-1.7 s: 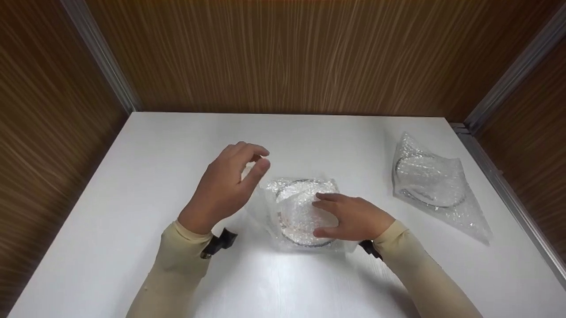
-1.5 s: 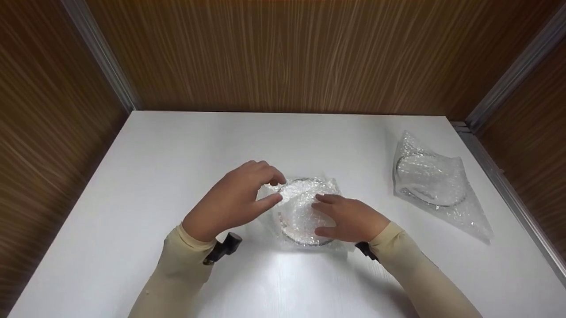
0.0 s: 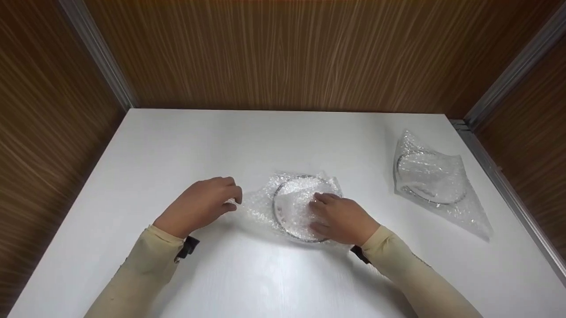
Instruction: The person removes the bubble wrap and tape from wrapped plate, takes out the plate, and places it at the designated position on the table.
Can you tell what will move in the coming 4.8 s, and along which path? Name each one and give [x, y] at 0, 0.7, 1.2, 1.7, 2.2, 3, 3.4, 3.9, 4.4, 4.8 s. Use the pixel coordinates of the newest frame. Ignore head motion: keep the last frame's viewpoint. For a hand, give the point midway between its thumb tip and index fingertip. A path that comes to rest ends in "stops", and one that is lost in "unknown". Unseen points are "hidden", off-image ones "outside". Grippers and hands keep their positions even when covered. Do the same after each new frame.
left hand: [241, 206] [234, 214] [236, 204] [286, 206] [281, 215] [287, 206] stops

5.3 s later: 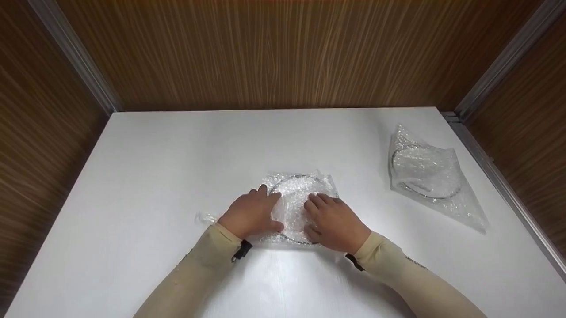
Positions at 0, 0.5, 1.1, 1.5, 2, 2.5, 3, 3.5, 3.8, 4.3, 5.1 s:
right hand: [313, 214] [314, 217] [313, 215] [315, 220] [319, 216] [318, 222] [316, 222] [324, 222] [325, 220] [327, 217] [315, 218]

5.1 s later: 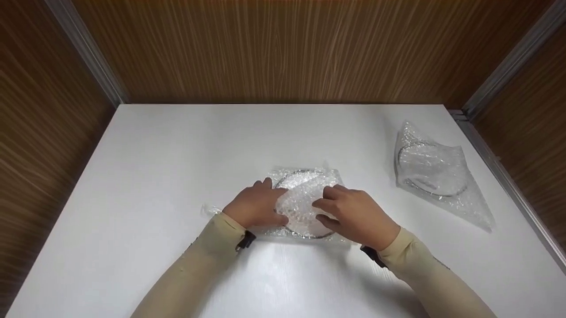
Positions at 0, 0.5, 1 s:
right hand: [322, 212] [327, 204] [336, 194]

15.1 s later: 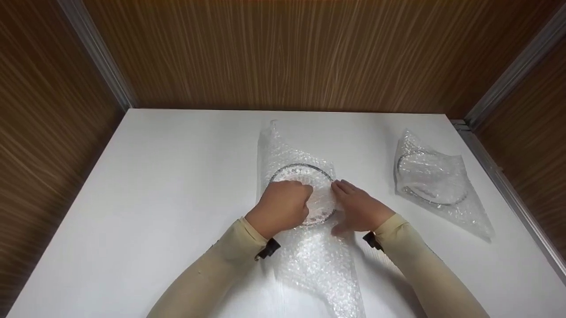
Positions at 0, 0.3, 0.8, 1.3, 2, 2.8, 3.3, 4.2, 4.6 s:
clear bubble wrap sheet: [305, 214] [305, 214] [304, 214] [304, 213] [306, 214] [306, 213] [300, 214] [282, 209] [280, 210]
left hand: [304, 202] [303, 205] [304, 207] [313, 214] [326, 217] [325, 202] [290, 186] [199, 188] [188, 191]
right hand: [338, 206] [338, 206] [324, 223] [322, 226] [324, 227] [320, 225] [318, 219] stops

